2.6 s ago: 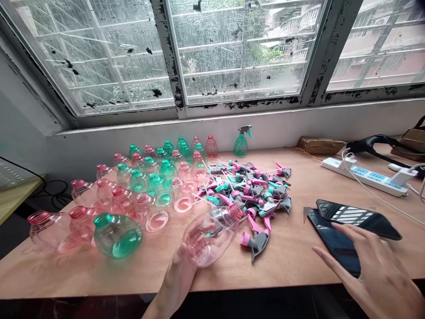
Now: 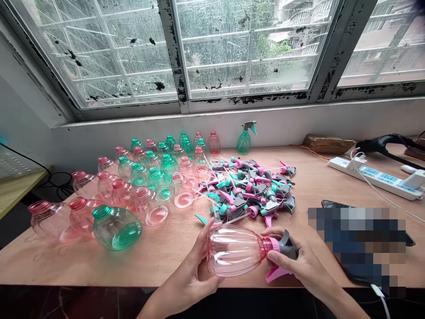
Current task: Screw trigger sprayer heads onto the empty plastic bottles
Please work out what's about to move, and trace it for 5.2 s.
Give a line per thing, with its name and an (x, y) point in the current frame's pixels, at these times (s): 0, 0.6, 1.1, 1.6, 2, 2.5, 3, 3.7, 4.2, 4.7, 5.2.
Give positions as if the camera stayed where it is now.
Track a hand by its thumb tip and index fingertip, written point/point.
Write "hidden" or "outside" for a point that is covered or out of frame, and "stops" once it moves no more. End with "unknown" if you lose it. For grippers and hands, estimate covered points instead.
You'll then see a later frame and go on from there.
left hand: (224, 278)/(212, 221) (225, 279)/(208, 218) (223, 276)/(209, 217) (222, 268)/(213, 219) (220, 279)/(211, 220) (222, 277)/(214, 220) (221, 289)/(212, 220) (222, 297)/(207, 220) (221, 298)/(209, 221) (221, 295)/(212, 223) (219, 283)/(212, 223)
right hand: (266, 250)/(264, 239) (264, 247)/(263, 243) (264, 249)/(263, 245) (266, 246)/(264, 243) (266, 245)/(264, 244) (265, 251)/(264, 245) (265, 253)/(263, 246) (262, 258)/(262, 249) (263, 255)/(262, 246) (263, 250)/(262, 243) (265, 252)/(262, 248)

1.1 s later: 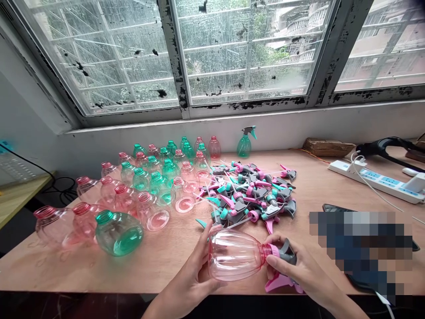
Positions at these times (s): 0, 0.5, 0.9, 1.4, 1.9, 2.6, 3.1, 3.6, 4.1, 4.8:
left hand: (225, 283)/(210, 222) (224, 274)/(214, 224) (222, 286)/(213, 225) (223, 283)/(215, 225) (223, 296)/(213, 225) (224, 304)/(209, 225) (223, 306)/(210, 226) (223, 303)/(213, 228) (221, 290)/(214, 228) (222, 306)/(211, 227)
right hand: (266, 254)/(265, 251) (268, 252)/(266, 249) (268, 251)/(266, 250) (267, 257)/(266, 250) (267, 258)/(265, 252) (264, 264)/(265, 255) (265, 261)/(265, 252) (265, 256)/(264, 249) (267, 258)/(264, 254) (263, 263)/(263, 254)

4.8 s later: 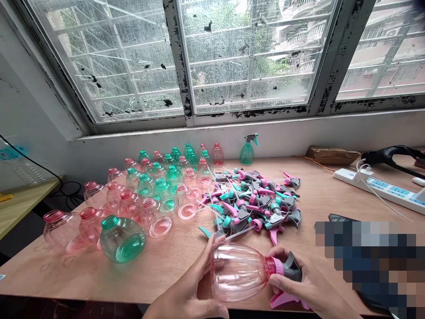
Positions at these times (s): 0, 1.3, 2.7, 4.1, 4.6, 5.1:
left hand: (226, 318)/(214, 234) (227, 315)/(212, 232) (224, 315)/(215, 236) (223, 301)/(215, 234) (225, 310)/(214, 234) (226, 315)/(218, 236)

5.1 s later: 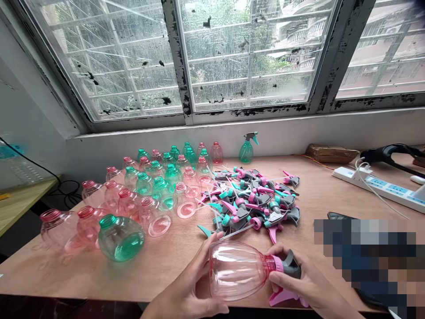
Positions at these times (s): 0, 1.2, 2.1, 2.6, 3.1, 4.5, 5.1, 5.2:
left hand: (225, 313)/(217, 235) (225, 307)/(214, 232) (226, 313)/(213, 232) (226, 313)/(212, 232) (224, 302)/(214, 232) (224, 304)/(214, 233) (224, 303)/(213, 233) (225, 311)/(212, 232)

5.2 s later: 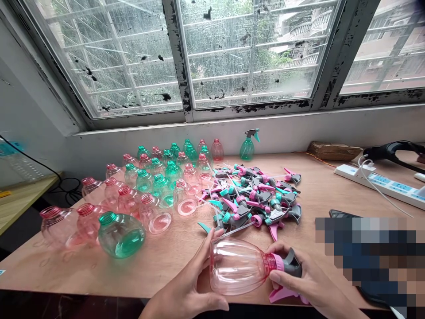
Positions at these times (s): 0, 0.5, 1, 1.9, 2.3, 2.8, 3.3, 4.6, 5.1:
left hand: (225, 307)/(212, 229) (224, 308)/(212, 230) (224, 295)/(214, 228) (221, 285)/(213, 228) (221, 286)/(213, 228) (223, 291)/(216, 230) (224, 297)/(218, 232) (219, 282)/(214, 229) (220, 284)/(213, 229)

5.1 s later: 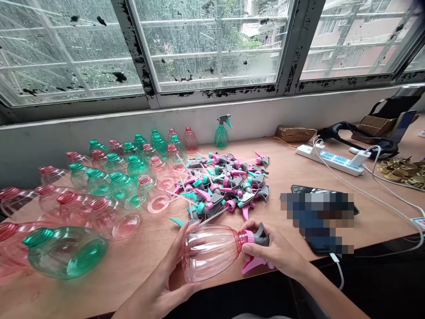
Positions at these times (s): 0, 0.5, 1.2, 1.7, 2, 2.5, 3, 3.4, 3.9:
left hand: (194, 279)/(185, 226) (194, 280)/(185, 226) (195, 288)/(186, 226) (197, 295)/(187, 226) (193, 280)/(185, 226) (195, 280)/(186, 225) (191, 276)/(184, 226) stops

